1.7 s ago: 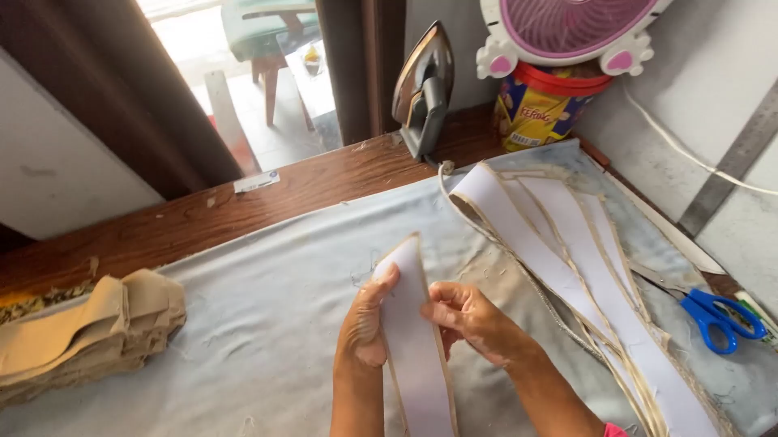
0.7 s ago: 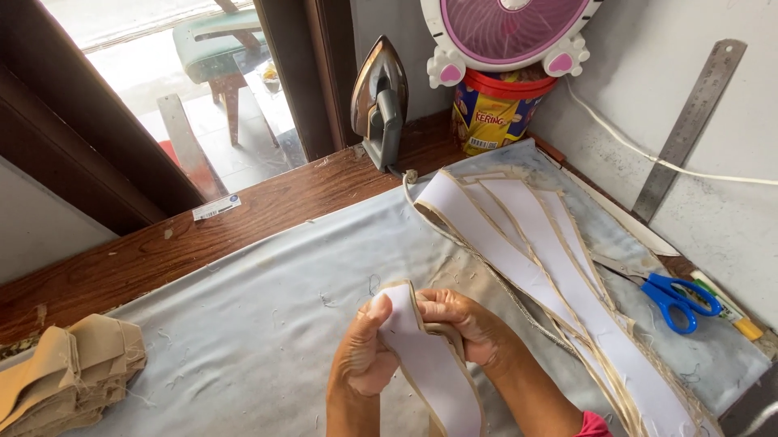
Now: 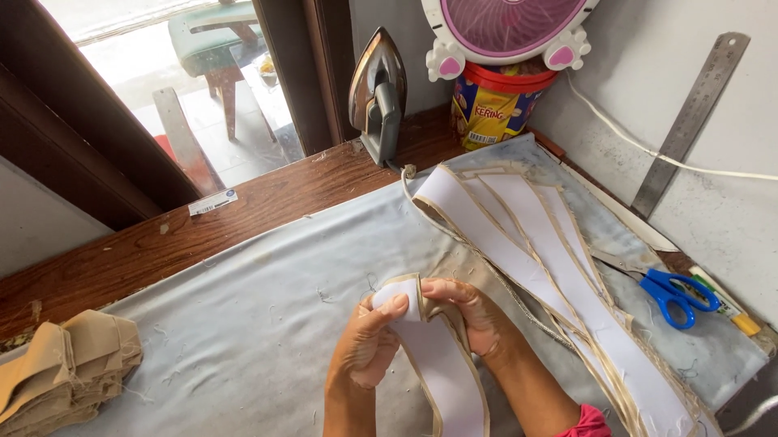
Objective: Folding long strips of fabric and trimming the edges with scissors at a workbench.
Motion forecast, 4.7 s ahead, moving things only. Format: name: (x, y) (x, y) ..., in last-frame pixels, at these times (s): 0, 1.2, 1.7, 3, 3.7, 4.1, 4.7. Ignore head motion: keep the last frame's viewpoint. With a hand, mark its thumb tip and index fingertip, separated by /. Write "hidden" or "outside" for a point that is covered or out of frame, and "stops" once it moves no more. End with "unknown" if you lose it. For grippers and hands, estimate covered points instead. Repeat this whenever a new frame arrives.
white and beige fabric strip: (438, 362) (418, 360) (422, 357) (413, 390) (401, 372) (400, 372) (389, 367)
left hand: (405, 299)/(416, 297) (397, 291)/(388, 292) (393, 291)/(394, 293) (392, 288)/(390, 279) (386, 305)/(404, 270) (388, 309)/(408, 273) (382, 287)/(385, 292)
right hand: (423, 290)/(395, 295) (416, 291)/(440, 298) (407, 290)/(403, 299) (393, 328)/(411, 333) (395, 323)/(409, 324) (393, 322)/(410, 325) (387, 332)/(418, 340)

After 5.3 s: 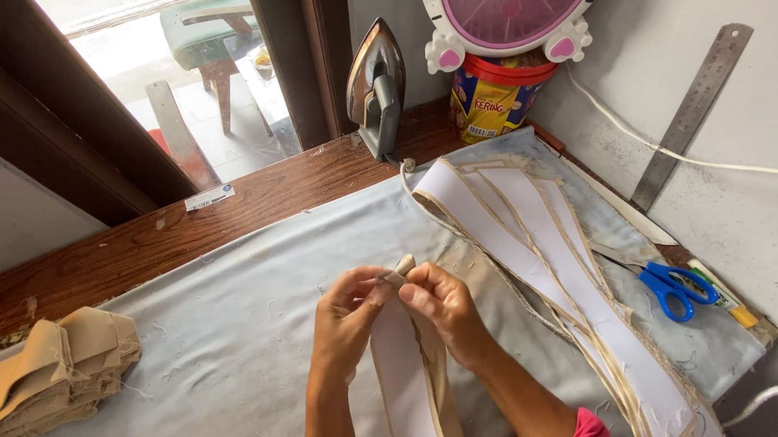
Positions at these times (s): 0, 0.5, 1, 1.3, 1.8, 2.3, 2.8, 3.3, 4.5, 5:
white and beige fabric strip: (405, 358) (423, 356) (429, 362) (406, 360) (397, 380) (387, 376) (395, 369) (408, 367) (410, 356) (399, 354)
left hand: (388, 284)/(390, 275) (391, 289)/(401, 274) (414, 302)/(414, 302) (378, 290)/(393, 280) (383, 296)/(387, 295) (364, 294)/(372, 292) (376, 274)/(381, 292) (391, 276)/(388, 301) (386, 277)/(389, 293) (374, 271)/(378, 292)
right hand: (405, 289)/(405, 294) (430, 268)/(422, 243) (450, 251)/(449, 251) (434, 264)/(420, 251) (408, 294)/(429, 308) (457, 265)/(443, 237) (442, 252)/(432, 271) (451, 242)/(443, 258) (477, 230)/(460, 224) (547, 239)/(542, 290)

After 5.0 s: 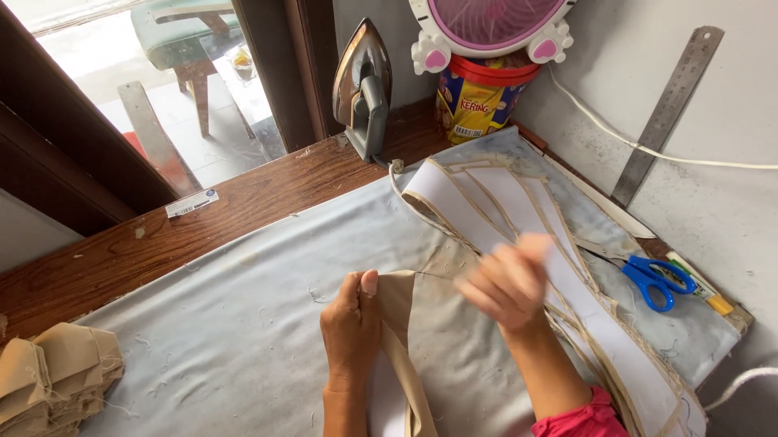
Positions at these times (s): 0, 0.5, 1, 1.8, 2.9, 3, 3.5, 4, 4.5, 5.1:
white and beige fabric strip: (395, 361) (402, 363) (409, 362) (406, 368) (401, 368) (397, 376) (403, 382) (429, 374) (441, 357) (374, 320)
left hand: (368, 277)/(372, 298) (391, 281)/(395, 286) (401, 288)/(404, 282) (411, 295)/(411, 290) (376, 288)/(381, 279) (361, 293)/(372, 269) (369, 323)/(396, 281) (386, 303)/(395, 274) (402, 286)/(398, 263) (372, 293)/(374, 269)
right hand: (538, 242)/(535, 292) (404, 284)/(396, 287) (414, 283)/(417, 288) (425, 273)/(423, 293) (433, 257)/(420, 269) (401, 303)/(399, 287) (412, 306)/(406, 297) (407, 284)/(401, 284) (448, 254)/(440, 257) (365, 358)/(367, 345)

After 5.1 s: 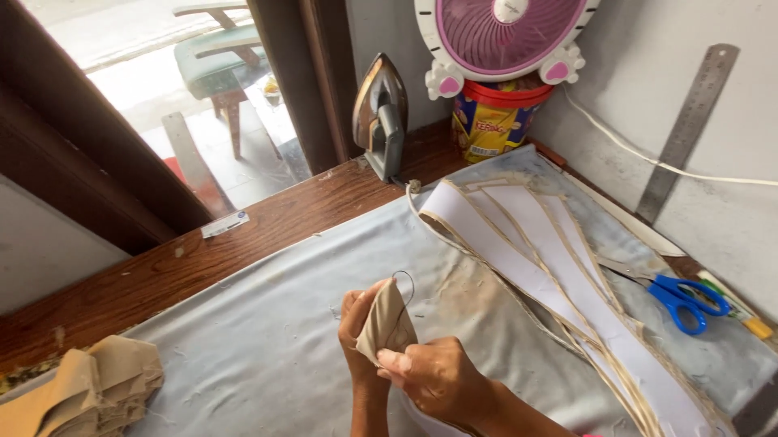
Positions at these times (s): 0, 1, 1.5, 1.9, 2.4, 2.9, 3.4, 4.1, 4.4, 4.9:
white and beige fabric strip: (391, 334) (466, 371) (478, 359) (456, 355) (447, 361) (446, 363) (446, 361) (449, 365) (444, 367) (442, 368)
left hand: (390, 307)/(391, 284) (427, 309)/(437, 302) (456, 341)/(459, 331) (430, 317)/(444, 298) (422, 314)/(440, 301) (424, 315)/(432, 311) (428, 302)/(434, 292) (431, 306)/(433, 306) (428, 305)/(429, 303) (426, 303)/(428, 300)
right hand: (383, 371)/(384, 358) (447, 283)/(452, 287) (437, 281)/(458, 304) (453, 277)/(439, 275) (452, 289)/(447, 292) (451, 283)/(449, 283) (444, 280)/(445, 290) (488, 248)/(467, 273) (478, 251)/(467, 266) (497, 247)/(503, 276)

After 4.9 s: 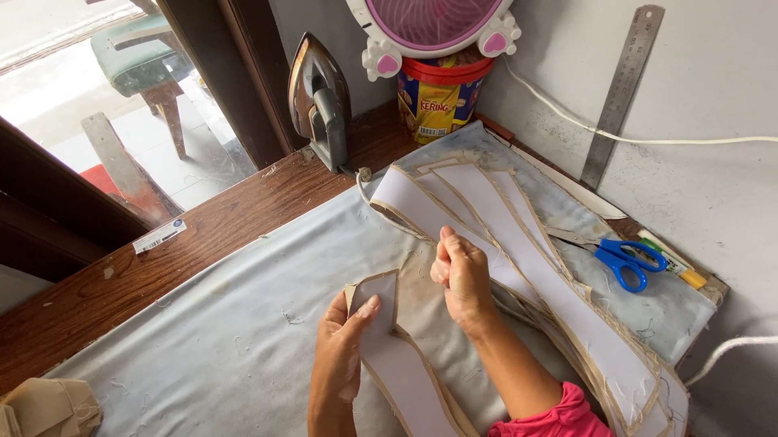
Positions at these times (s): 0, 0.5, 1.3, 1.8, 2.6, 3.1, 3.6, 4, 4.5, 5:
white and beige fabric strip: (399, 364) outside outside outside outside outside outside outside stops
blue-handled scissors: (609, 251) (609, 251) (609, 251) (609, 251) (609, 251) (587, 255) (628, 412) outside outside outside
left hand: (376, 300)/(379, 295) (362, 324)/(362, 309) (369, 414)/(361, 393) unknown
right hand: (446, 232)/(453, 260) (470, 381)/(450, 361) outside outside outside (612, 280)/(615, 262) outside outside outside outside

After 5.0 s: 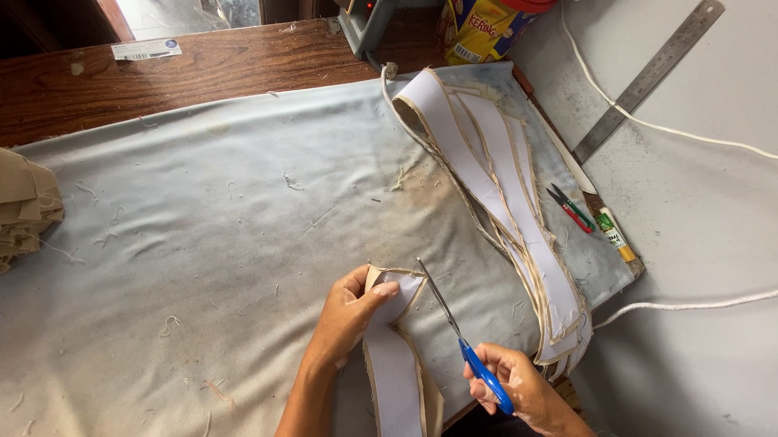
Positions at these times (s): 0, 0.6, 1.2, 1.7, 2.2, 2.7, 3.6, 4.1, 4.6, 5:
white and beige fabric strip: (395, 356) (391, 362) (390, 362) (391, 362) (390, 363) (390, 364) (389, 365) (389, 363) (397, 366) (389, 377)
blue-handled scissors: (463, 342) (489, 342) (489, 340) (490, 342) (491, 342) (493, 343) (500, 342) (604, 258) (610, 229) (636, 241)
right hand: (465, 385)/(470, 379) (492, 392)/(499, 374) (492, 390)/(507, 376) (494, 392)/(504, 377) (494, 392)/(502, 376) (496, 391)/(506, 378) (504, 388)/(519, 378) (597, 282)/(588, 278) (617, 246)/(628, 242) (549, 277)/(535, 272)

